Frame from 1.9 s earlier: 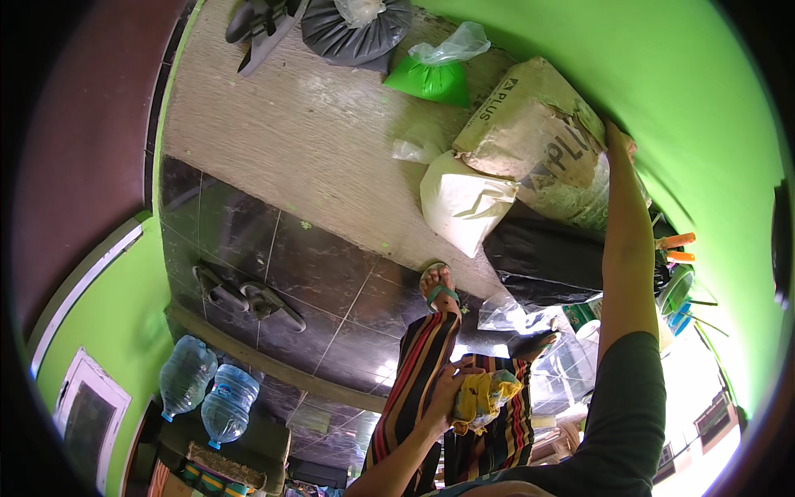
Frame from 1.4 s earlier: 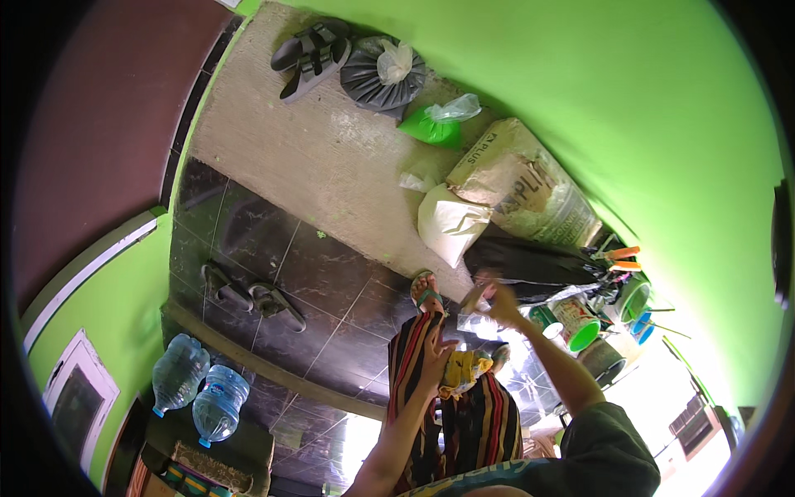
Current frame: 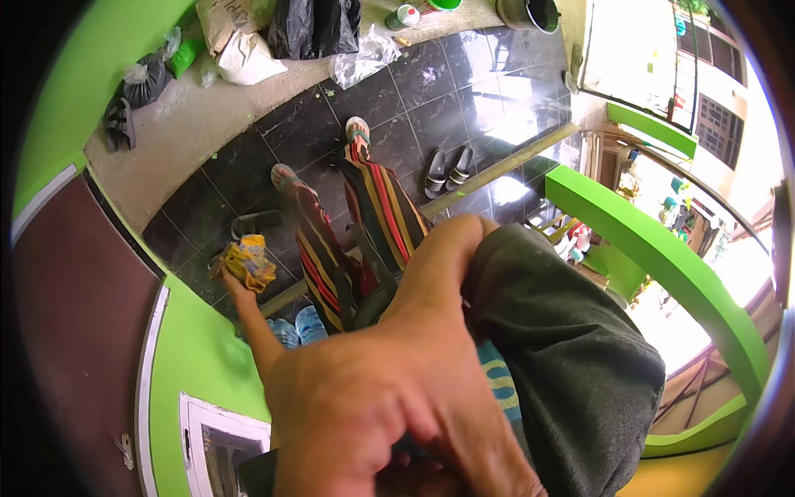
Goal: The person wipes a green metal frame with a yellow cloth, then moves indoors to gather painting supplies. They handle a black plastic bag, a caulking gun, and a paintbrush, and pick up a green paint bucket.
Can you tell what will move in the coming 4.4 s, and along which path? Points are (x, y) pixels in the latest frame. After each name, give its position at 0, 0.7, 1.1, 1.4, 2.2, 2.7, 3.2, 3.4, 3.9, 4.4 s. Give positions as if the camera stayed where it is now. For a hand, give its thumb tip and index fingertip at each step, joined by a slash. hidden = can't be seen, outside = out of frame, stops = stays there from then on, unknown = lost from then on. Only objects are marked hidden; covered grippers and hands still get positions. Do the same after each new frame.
yellow cloth with rolled sandpaper: (247, 262) (343, 154) (399, 134) (397, 131) (484, 67) (489, 63) (506, 77) (492, 59) (498, 63) (510, 51)
left hand: (228, 262)/(240, 257) (328, 125)/(326, 136) (388, 101)/(375, 109) (380, 99)/(379, 110) (458, 48)/(465, 55) (470, 53)/(477, 56) (478, 65)/(493, 65) (479, 56)/(495, 54) (483, 57)/(500, 59) (495, 46)/(511, 46)
right hand: outside (557, 78)/(544, 89) (447, 177)/(436, 193) (486, 132)/(485, 146) outside outside outside outside outside outside

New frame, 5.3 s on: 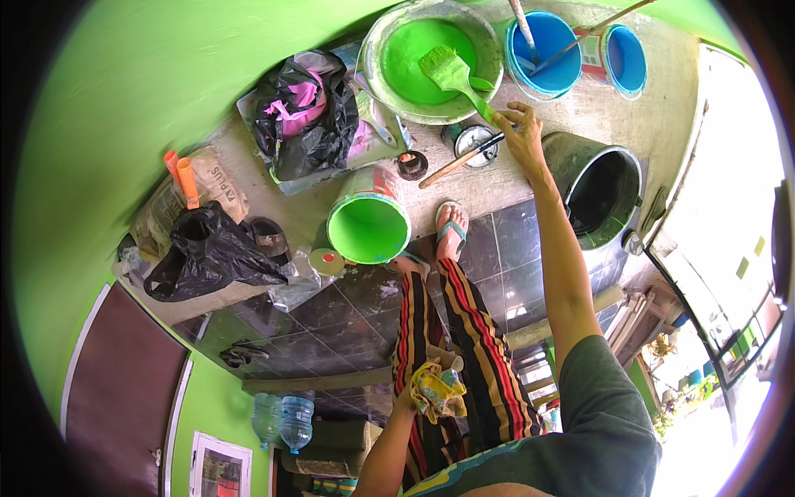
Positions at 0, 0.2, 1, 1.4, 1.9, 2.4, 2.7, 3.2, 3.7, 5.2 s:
yellow cloth with rolled sandpaper: (437, 389) (437, 389) (445, 391) (448, 393) (451, 391) (471, 377) (440, 392) (408, 415) (440, 422) (272, 361)
paint-coated brush with yellowish handle: (455, 77) (455, 76) (458, 94) (458, 94) (458, 94) (458, 94) hidden hidden hidden hidden
left hand: (431, 364)/(449, 368) (430, 367)/(447, 368) (432, 370)/(444, 362) (437, 372)/(449, 361) (434, 370)/(448, 362) (443, 359)/(461, 358) (414, 382)/(425, 374) (391, 414)/(389, 406) (416, 422)/(418, 413) (278, 352)/(268, 342)
right hand: (494, 117)/(495, 115) (489, 117)/(493, 116) (316, 153)/(316, 148) (215, 181)/(224, 144) (390, 325)/(401, 318) (517, 295)/(516, 294) (532, 337)/(543, 328) (480, 388)/(489, 377) (402, 431)/(402, 423) (205, 246)/(182, 231)

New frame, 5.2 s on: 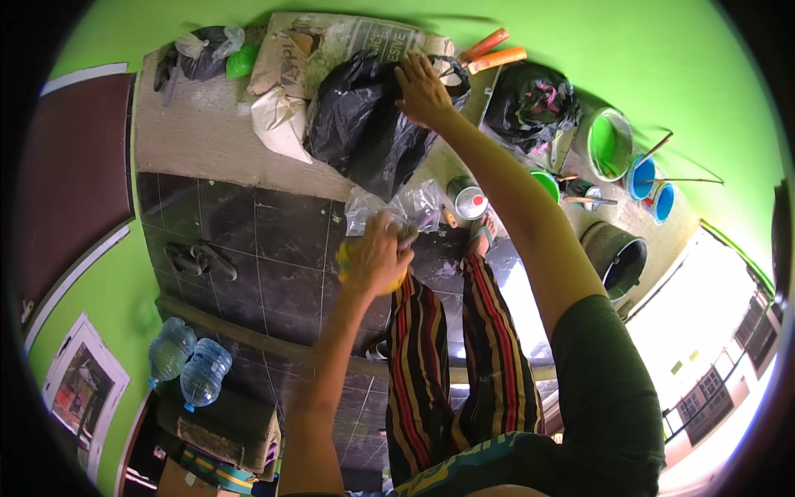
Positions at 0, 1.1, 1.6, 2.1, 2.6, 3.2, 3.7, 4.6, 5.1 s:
yellow cloth with rolled sandpaper: (379, 261) (276, 196) (265, 214) (246, 223) (250, 215) (264, 224) (266, 226) (278, 238) (264, 247)
large black plastic bag with paint rollers: (379, 122) (343, 159) (330, 166) (319, 177) (305, 173) (308, 176) (314, 170) (338, 167) (314, 168)
paintbrush with yellow-green handle and pale green bristles: hidden hidden hidden hidden (323, 152) (330, 171) (331, 186) (449, 134) (431, 102)
left hand: (408, 250)/(395, 234) (282, 167)/(275, 158) (264, 182)/(256, 173) (241, 193)/(234, 181) (242, 191)/(238, 182) (256, 199)/(238, 180) (259, 200)/(253, 192) (272, 213)/(265, 203) (250, 223)/(231, 202)
right hand: (400, 102)/(400, 70) (352, 223)/(343, 204) (354, 241)/(342, 222) (326, 245)/(329, 238) (317, 175)/(326, 173) (335, 184)/(335, 185) (341, 218)/(344, 213) (425, 150)/(428, 165) (414, 136)/(419, 145)

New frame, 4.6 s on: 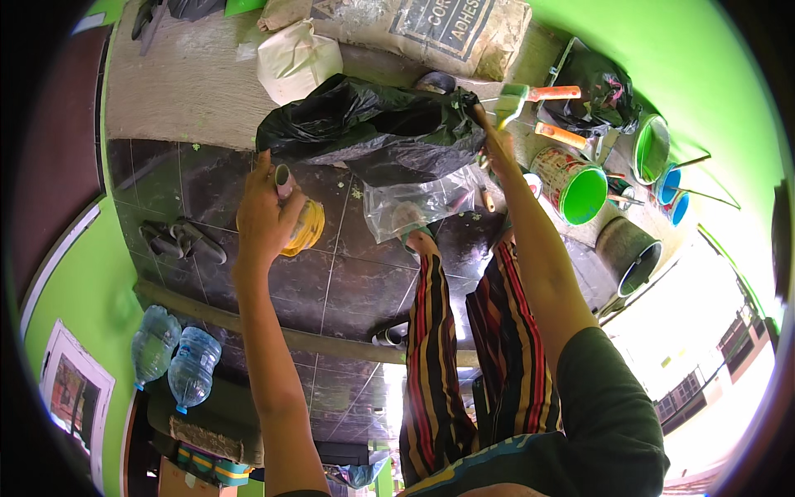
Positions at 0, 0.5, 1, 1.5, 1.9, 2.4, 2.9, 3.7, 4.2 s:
yellow cloth with rolled sandpaper: (302, 225) (283, 240) (411, 275) (356, 366) (395, 360) (411, 398) (409, 418) (418, 440) (425, 440)
large black plastic bag with paint rollers: (373, 128) (350, 128) (400, 89) stops
paintbrush with yellow-green handle and pale green bristles: (508, 107) (519, 70) (508, 105) (514, 302) (559, 280) (605, 322) (590, 358) (590, 357) (602, 357)
left hand: (294, 190)/(281, 173) (262, 205)/(231, 172) (413, 242)/(400, 231) (349, 345)/(341, 339) (382, 345)/(372, 331) (403, 396)/(395, 378) (414, 420)/(407, 404) (435, 436)/(423, 421) (431, 441)/(422, 428)
right hand: (478, 121)/(478, 138) (491, 105)/(492, 117) (490, 145)/(502, 141) (525, 320)/(537, 321) (566, 313)/(576, 296) (600, 334)/(596, 332) (572, 371)/(559, 378) (580, 369)/(572, 367) (591, 372)/(584, 369)

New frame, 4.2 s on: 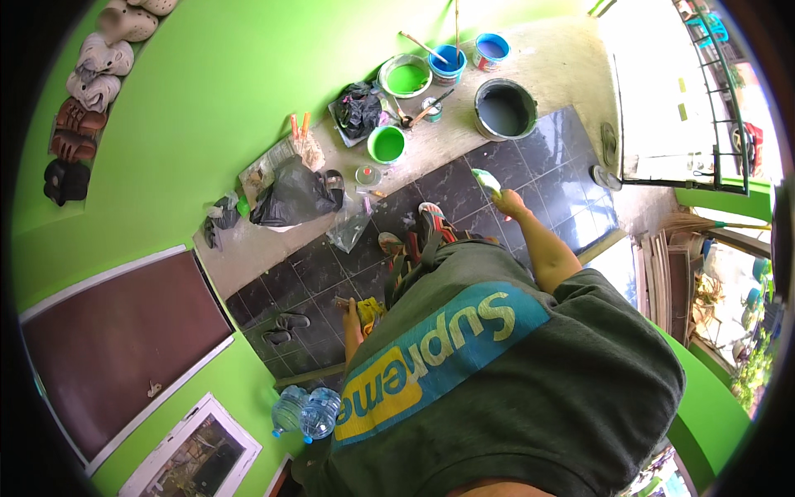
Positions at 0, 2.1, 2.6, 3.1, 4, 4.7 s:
yellow cloth with rolled sandpaper: (368, 313) (384, 315) (382, 317) (336, 281) (364, 219) (499, 235)
paintbrush with yellow-green handle and pale green bristles: (487, 183) (481, 190) (480, 192) (480, 195) (476, 333) (557, 363)
left hand: (351, 299)/(364, 306) (364, 299)/(375, 307) (366, 297)/(378, 305) (334, 267)/(338, 276) (374, 211)/(370, 214) (520, 236)/(516, 232)
right hand: (492, 199)/(497, 204) (489, 206)/(494, 209) (489, 207)/(494, 211) (481, 216)/(483, 221) (463, 335)/(455, 337) (548, 362)/(537, 356)

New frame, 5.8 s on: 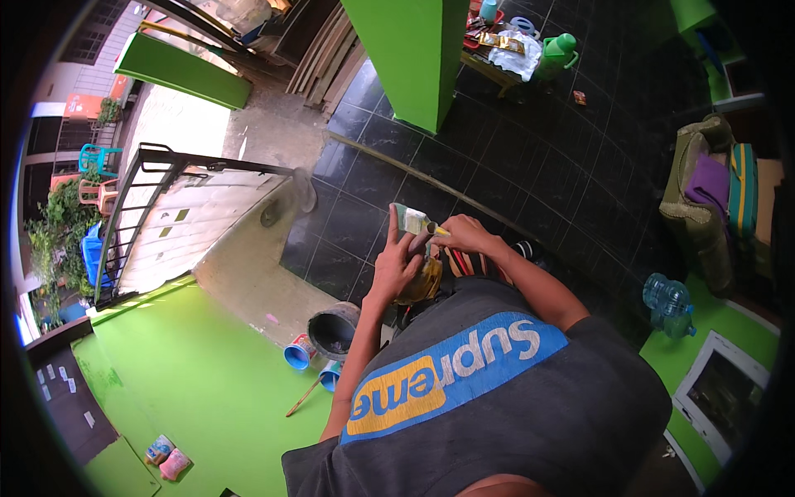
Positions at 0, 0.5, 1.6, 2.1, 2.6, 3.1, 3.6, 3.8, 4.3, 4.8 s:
yellow cloth with rolled sandpaper: (422, 276) (356, 245) (379, 253) (422, 362) (487, 369) (471, 393) (469, 362) (466, 364) (474, 373) (471, 370)
paintbrush with yellow-green handle and pale green bristles: (416, 222) (345, 217) (343, 248) (389, 307) (454, 386) (441, 386) (391, 366) (392, 359) (401, 377) (391, 409)
small bucket of green paint with printed label: (420, 384) (420, 384) (420, 384) (420, 384) (420, 384) (420, 384) (420, 384) (420, 384) (421, 387) (420, 415)
left hand: (414, 255)/(417, 233) (341, 223)/(335, 212) (345, 251)/(331, 265) (396, 374)/(399, 363) (472, 391)/(473, 377) (458, 399)/(468, 397) (469, 365)/(471, 360) (462, 361)/(463, 355) (470, 365)/(468, 362) (468, 367)/(467, 362)
right hand: (431, 243)/(442, 244) (356, 212)/(378, 218) (350, 240)/(369, 225) (390, 305)/(404, 285) (438, 385)/(440, 364) (427, 388)/(422, 374) (404, 364)/(403, 356) (405, 362)/(406, 355) (418, 376)/(418, 372) (411, 408)/(409, 400)

